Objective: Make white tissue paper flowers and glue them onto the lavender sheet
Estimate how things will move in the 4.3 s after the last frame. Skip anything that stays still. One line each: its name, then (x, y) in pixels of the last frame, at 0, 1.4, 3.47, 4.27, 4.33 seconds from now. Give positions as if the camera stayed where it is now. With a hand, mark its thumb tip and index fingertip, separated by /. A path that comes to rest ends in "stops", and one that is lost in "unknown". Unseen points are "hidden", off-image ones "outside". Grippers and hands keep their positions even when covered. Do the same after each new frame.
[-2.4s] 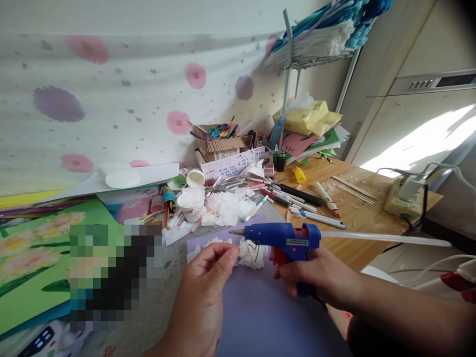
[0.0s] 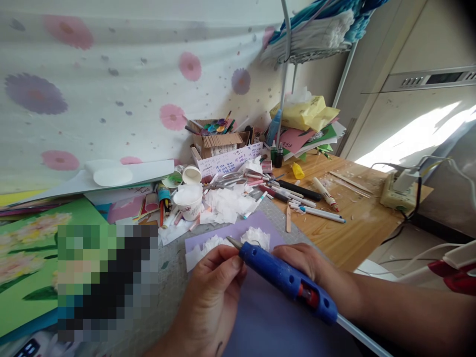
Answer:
blue hot glue gun: (286, 279) (275, 259) (287, 238) (240, 241) (241, 240)
left hand: (242, 257)/(234, 254) (236, 249)/(230, 258) (259, 270)/(255, 258) unknown
right hand: (280, 292)/(283, 285) (266, 280)/(267, 274) (293, 281)/(280, 283) (258, 270)/(257, 266) (255, 270)/(259, 267)

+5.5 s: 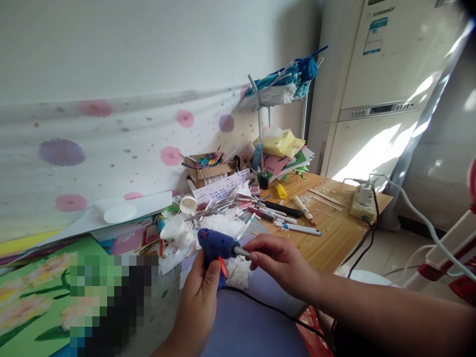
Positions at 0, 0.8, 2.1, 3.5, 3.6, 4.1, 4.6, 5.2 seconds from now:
blue hot glue gun: (216, 248) (227, 253) (227, 265) (227, 266) (227, 265) (230, 265) stops
left hand: (218, 258)/(220, 254) (230, 266)/(232, 267) (239, 278)/(240, 290) (240, 275)/(242, 294) (239, 275)/(242, 296) (235, 275)/(244, 315) (238, 276)/(244, 300) (236, 275)/(244, 316)
right hand: (249, 255)/(243, 252) (254, 257)/(255, 252) (254, 249)/(256, 249) (254, 248)/(252, 250) (255, 248)/(252, 250) (256, 245)/(250, 246) (257, 246)/(251, 249) (263, 245)/(255, 249)

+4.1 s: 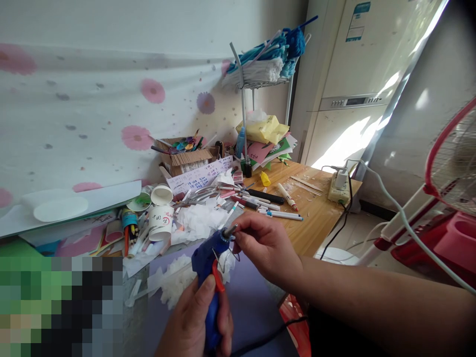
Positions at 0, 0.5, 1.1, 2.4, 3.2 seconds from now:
blue hot glue gun: (208, 262) (207, 262) (212, 261) (203, 251) (206, 262)
left hand: (214, 273)/(225, 316) (218, 273)/(225, 299) (215, 273)/(224, 317) (213, 266)/(218, 263) (198, 280)/(229, 280)
right hand: (238, 236)/(231, 238) (240, 238)/(232, 241) (246, 236)/(238, 241) (287, 183)/(288, 183) (214, 296)/(194, 300)

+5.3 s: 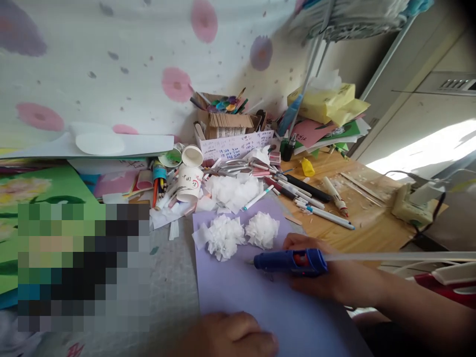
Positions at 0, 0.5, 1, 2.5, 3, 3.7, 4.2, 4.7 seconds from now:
blue hot glue gun: hidden (287, 261) (286, 255) (282, 254) stops

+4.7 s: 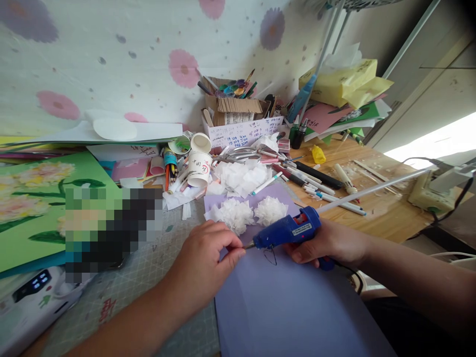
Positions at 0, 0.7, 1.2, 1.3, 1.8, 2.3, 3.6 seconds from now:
left hand: (239, 247)/(240, 257) (228, 242)/(230, 254) (235, 247)/(240, 253) (237, 247)/(240, 257) (226, 244)/(224, 259) (229, 268)/(237, 270) outside

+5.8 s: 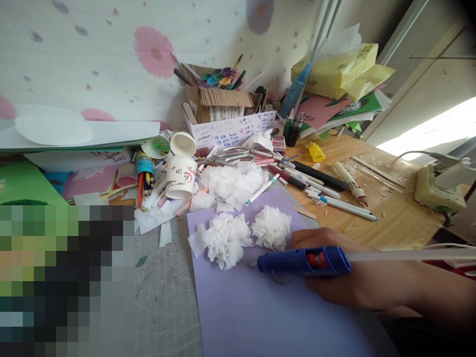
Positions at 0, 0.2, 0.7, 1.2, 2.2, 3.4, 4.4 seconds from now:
blue hot glue gun: (303, 262) (302, 259) (307, 271) (299, 297) (291, 311) (293, 305) (291, 316)
right hand: (318, 284)/(318, 281) (318, 280)/(310, 277) (308, 301)/(314, 299) (300, 318)/(302, 324) (290, 331)/(293, 322) (289, 329)/(296, 330) (290, 335)/(288, 338)

